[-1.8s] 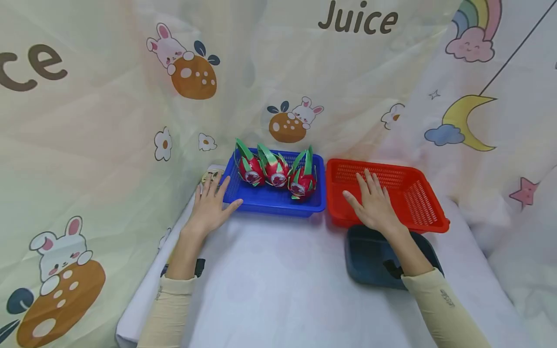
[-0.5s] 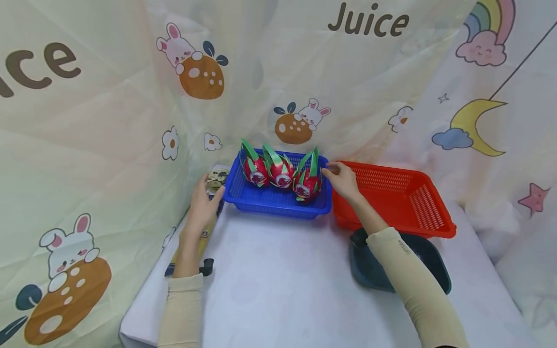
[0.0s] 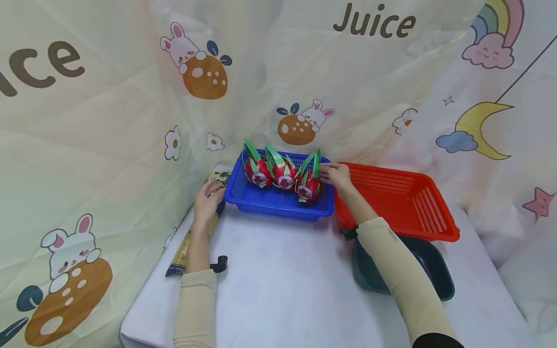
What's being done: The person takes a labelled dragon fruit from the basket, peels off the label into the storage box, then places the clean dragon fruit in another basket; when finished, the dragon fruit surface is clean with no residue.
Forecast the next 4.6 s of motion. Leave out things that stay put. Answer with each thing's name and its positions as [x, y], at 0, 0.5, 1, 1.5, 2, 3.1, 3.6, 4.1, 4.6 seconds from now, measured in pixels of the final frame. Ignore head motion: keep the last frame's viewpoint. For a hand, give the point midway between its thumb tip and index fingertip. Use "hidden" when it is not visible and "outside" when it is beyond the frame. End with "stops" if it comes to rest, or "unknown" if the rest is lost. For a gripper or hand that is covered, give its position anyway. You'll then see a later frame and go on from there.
red dragon fruit with green leaves: [309, 184] [308, 182] [308, 182] [311, 182] [312, 184] [309, 227] [307, 250] [304, 254] [303, 254]
red and white fruit label: [305, 193] [305, 193] [303, 192] [306, 191] [310, 193] [309, 240] [307, 261] [302, 261] [301, 261]
right hand: [323, 165] [321, 165] [320, 164] [325, 160] [328, 155] [326, 198] [322, 221] [320, 224] [329, 229]

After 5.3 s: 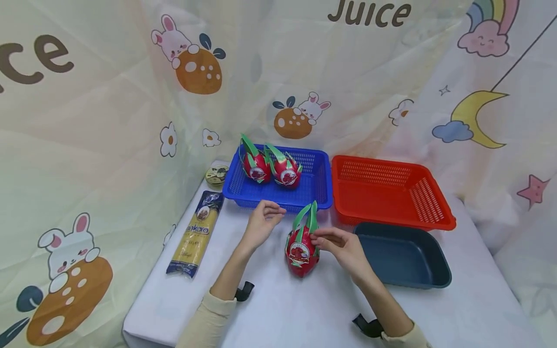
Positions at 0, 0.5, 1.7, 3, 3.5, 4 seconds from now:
left hand: [283, 211] [298, 219] [289, 221] stops
right hand: [319, 237] [311, 245] stops

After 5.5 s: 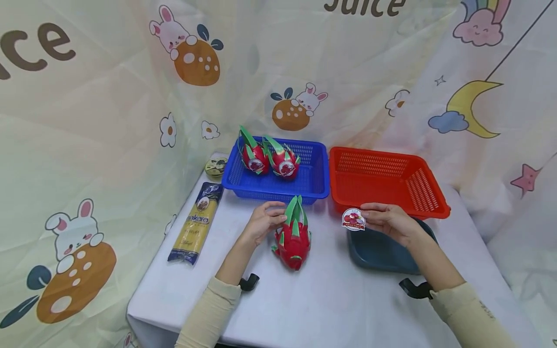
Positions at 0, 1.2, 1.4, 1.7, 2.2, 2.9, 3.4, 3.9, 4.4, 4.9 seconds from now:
red and white fruit label: [353, 219] [362, 232] stops
right hand: [365, 210] [373, 223] [373, 228] [375, 229] [371, 230] [372, 232] [372, 233] [357, 223] [321, 220] [309, 220]

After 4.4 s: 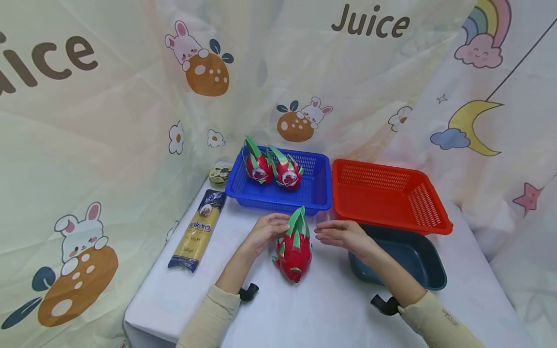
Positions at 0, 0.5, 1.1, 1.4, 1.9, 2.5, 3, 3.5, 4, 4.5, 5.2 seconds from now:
red dragon fruit with green leaves: [294, 252] [294, 251] [301, 249] [316, 238] [346, 208] [361, 184] [356, 177] [349, 181] [349, 182] [352, 178] [352, 178]
left hand: [291, 223] [290, 222] [291, 219] [296, 214] [315, 209] [332, 212] [337, 212] [335, 212] [336, 214] [323, 216] [288, 214]
right hand: [323, 230] [311, 229] [314, 229] [332, 216] [362, 186] [374, 163] [367, 158] [358, 164] [360, 163] [361, 158] [317, 154]

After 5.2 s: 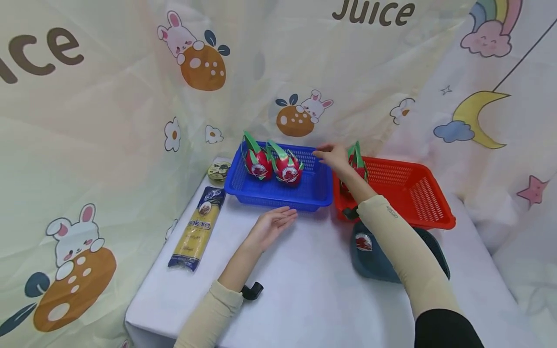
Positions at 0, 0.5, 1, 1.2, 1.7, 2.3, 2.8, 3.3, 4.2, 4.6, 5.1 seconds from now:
red dragon fruit with green leaves: [288, 168] [288, 168] [288, 168] [288, 168] [286, 169] [287, 169] [292, 172] [295, 171] [307, 201] [303, 224] [302, 240]
red and white fruit label: [290, 175] [290, 175] [290, 175] [290, 175] [289, 175] [289, 175] [292, 183] [291, 182] [305, 216] [302, 239] [301, 255]
left hand: [289, 211] [280, 208] [278, 207] [277, 207] [275, 205] [267, 201] stops
right hand: [318, 150] [292, 155] [287, 156] [287, 156] [288, 150] [284, 149] [291, 153] [305, 147] [325, 171] [320, 197] [317, 214]

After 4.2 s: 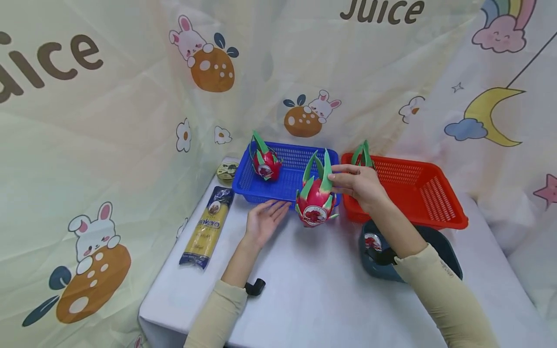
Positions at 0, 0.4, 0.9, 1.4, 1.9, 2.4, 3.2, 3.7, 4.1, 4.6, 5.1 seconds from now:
red dragon fruit with green leaves: [315, 200] [312, 224] [311, 240] stops
red and white fruit label: [313, 216] [311, 238] [309, 254] [312, 250] [313, 251] [316, 249] [316, 249] [312, 250] [311, 250] [318, 249] [313, 249]
left hand: [274, 201] [274, 201] [275, 202] [283, 205] [304, 222] stops
right hand: [333, 171] [329, 196] [326, 213] [326, 210] [328, 209] [333, 226] [327, 239] [324, 246] [321, 248] [326, 243] [322, 243]

